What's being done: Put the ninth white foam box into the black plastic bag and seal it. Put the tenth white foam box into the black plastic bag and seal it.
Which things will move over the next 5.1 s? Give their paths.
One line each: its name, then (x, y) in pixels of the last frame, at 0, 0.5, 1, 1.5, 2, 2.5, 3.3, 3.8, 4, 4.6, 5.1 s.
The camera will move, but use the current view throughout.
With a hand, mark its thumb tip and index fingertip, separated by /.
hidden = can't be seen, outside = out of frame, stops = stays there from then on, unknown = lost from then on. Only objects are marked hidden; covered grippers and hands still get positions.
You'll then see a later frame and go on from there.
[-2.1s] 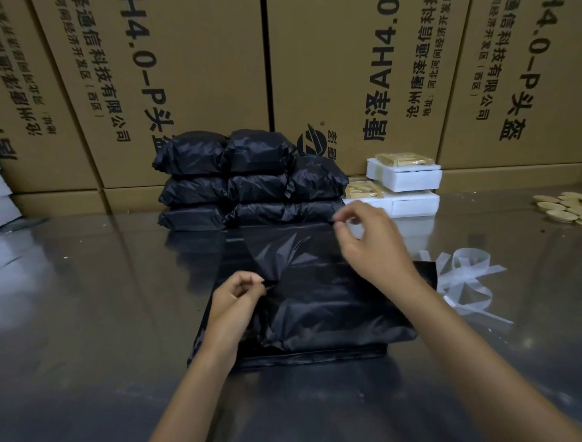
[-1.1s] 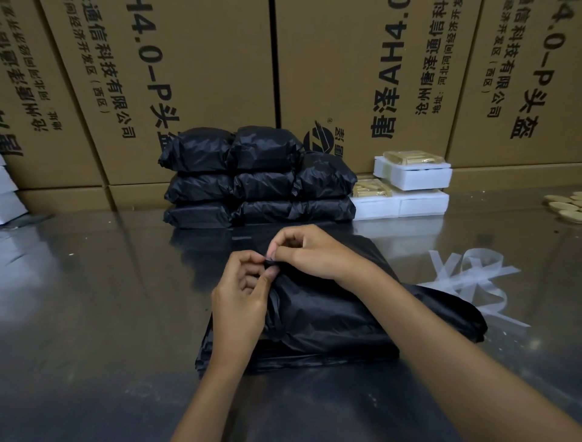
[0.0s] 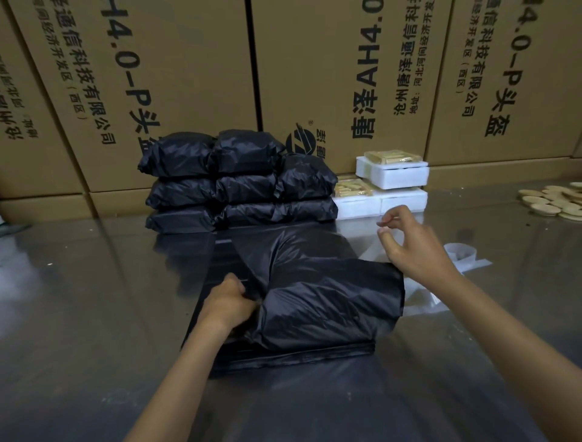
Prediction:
black plastic mailer bag: (318, 292) (313, 276) (319, 288) (321, 289) (340, 158) (304, 140) (305, 149) stops
translucent adhesive backing strip: (380, 242) (413, 282) (424, 281) hidden hidden hidden hidden hidden hidden hidden hidden
left hand: (253, 299)/(245, 294) (385, 282)/(371, 277) (367, 256)/(371, 245) (287, 259)/(281, 275) (345, 176)/(299, 129) (298, 152)/(287, 140) (322, 229)/(323, 210) (361, 219)/(354, 190) (363, 212)/(349, 184) (356, 210)/(354, 188) (375, 216)/(373, 191)
right hand: (380, 230)/(384, 224) (413, 269)/(427, 256) (435, 264)/(447, 254) (348, 257)/(345, 275) (364, 154)/(367, 155) (312, 158)/(325, 141) (348, 218)/(358, 215) (373, 225)/(370, 225) (374, 222)/(370, 224) (381, 220)/(387, 217) (383, 214)/(390, 219)

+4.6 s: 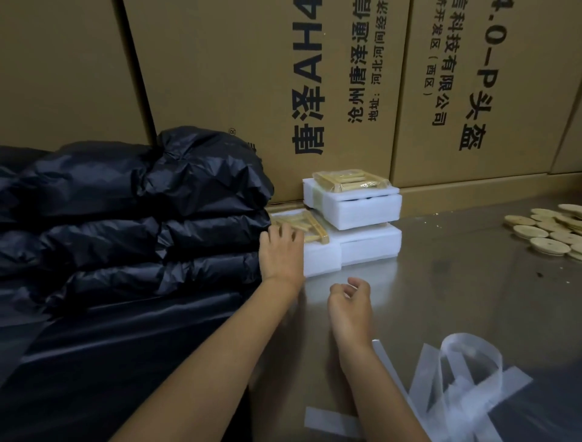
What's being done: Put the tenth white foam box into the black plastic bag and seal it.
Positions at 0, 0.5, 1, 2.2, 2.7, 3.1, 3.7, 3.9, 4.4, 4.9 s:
white foam box with wooden stand: (305, 244) (312, 249) (347, 284) hidden hidden hidden hidden hidden outside outside
black plastic mailer bag: (114, 374) (114, 374) (114, 374) outside (76, 403) outside outside (65, 399) (170, 347) (73, 375)
left hand: (301, 263)/(295, 228) (329, 274)/(324, 234) (378, 307)/(359, 242) outside outside unknown
right hand: (337, 287)/(346, 277) (339, 275)/(351, 278) (349, 257)/(354, 272) unknown

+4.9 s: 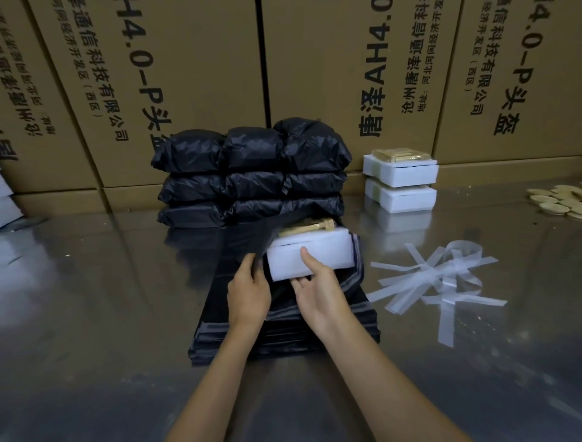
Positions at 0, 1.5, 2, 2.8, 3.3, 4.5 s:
black plastic mailer bag: (259, 239) (288, 270) (300, 261) (301, 282) (301, 277) (310, 283)
left hand: (257, 257)/(267, 260) (218, 327)/(252, 286) (293, 276)/(275, 251) (222, 359)/(244, 313) (228, 259)/(237, 256) (258, 274)/(259, 284)
right hand: (299, 247)/(304, 242) (320, 322)/(327, 333) (305, 273)/(334, 228) (390, 341)/(351, 297) (383, 245)/(370, 251) (350, 256)/(355, 264)

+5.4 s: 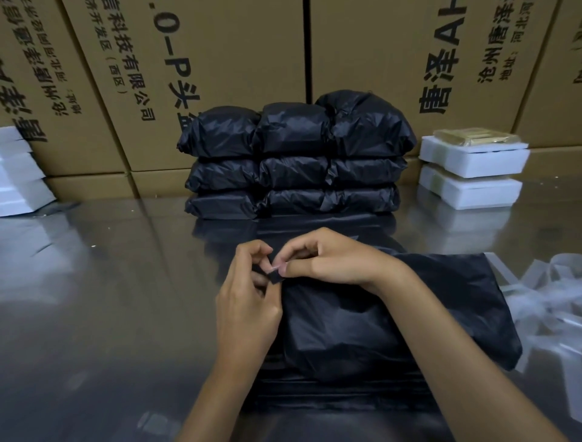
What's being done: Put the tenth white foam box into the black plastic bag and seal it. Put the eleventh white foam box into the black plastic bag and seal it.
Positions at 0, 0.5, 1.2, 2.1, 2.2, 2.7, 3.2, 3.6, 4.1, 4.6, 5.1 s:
black plastic mailer bag: (350, 314) (346, 313) (350, 310) (381, 309) (375, 307) (377, 305) (374, 303) (398, 126) (359, 86) stops
translucent adhesive backing strip: (277, 268) (274, 261) (349, 240) (485, 287) (480, 291) hidden hidden hidden hidden hidden hidden
left hand: (279, 270)/(276, 251) (277, 271)/(273, 272) (276, 274)/(267, 287) (453, 285)/(432, 259) (472, 289)/(436, 273) (376, 255)/(367, 238) (342, 258)/(319, 263) (392, 77)/(355, 86) (349, 99)/(341, 65) (386, 155)/(397, 117) (421, 221)/(415, 220)
right hand: (279, 268)/(272, 269) (274, 253)/(276, 262) (360, 198)/(355, 203) (482, 271)/(508, 267) (490, 285)/(517, 269) (472, 263)/(474, 254) (438, 292)/(412, 292) (450, 122)/(445, 120) (385, 71)/(391, 91) (449, 126)/(449, 135) (482, 136)/(481, 164)

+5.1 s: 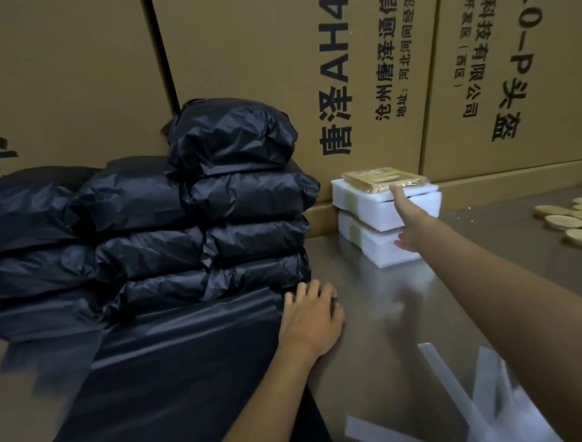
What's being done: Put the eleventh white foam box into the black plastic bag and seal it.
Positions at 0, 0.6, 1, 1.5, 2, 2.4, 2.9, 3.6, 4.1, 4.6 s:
white foam box with wooden stand: (386, 198) (397, 202) (417, 270) outside outside hidden hidden outside outside hidden
black plastic mailer bag: (191, 369) (191, 369) (191, 369) outside outside outside (160, 441) outside outside outside
left hand: (338, 300)/(332, 296) (327, 313)/(330, 290) (295, 383)/(300, 349) outside outside outside outside outside outside/(181, 364) outside/(282, 426)
right hand: (389, 182)/(396, 211) (391, 183)/(391, 201) (443, 274)/(433, 264) outside unknown

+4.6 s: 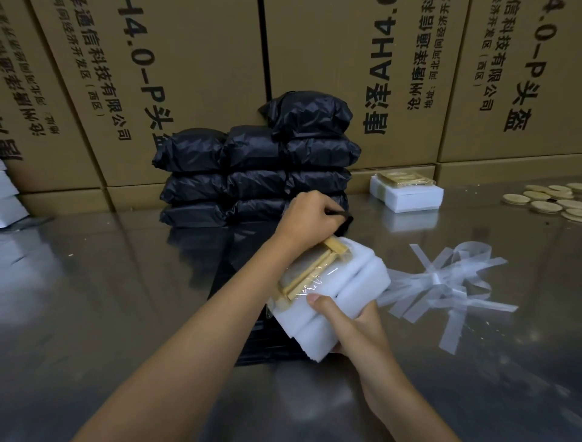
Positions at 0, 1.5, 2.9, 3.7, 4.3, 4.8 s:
white foam box with wooden stand: (327, 293) (293, 262) (275, 275) hidden hidden hidden
black plastic mailer bag: (264, 246) (267, 230) (277, 237) (283, 254) (279, 262) (293, 249)
left hand: (340, 212)/(344, 214) (234, 278)/(234, 275) (228, 259)/(231, 260) (211, 294)/(229, 266) (233, 245)/(235, 243) (290, 267)/(269, 241)
right hand: (309, 300)/(329, 271) (292, 266)/(325, 283) (259, 301)/(239, 275) (304, 278)/(313, 291) (339, 223)/(345, 218) (302, 268)/(327, 245)

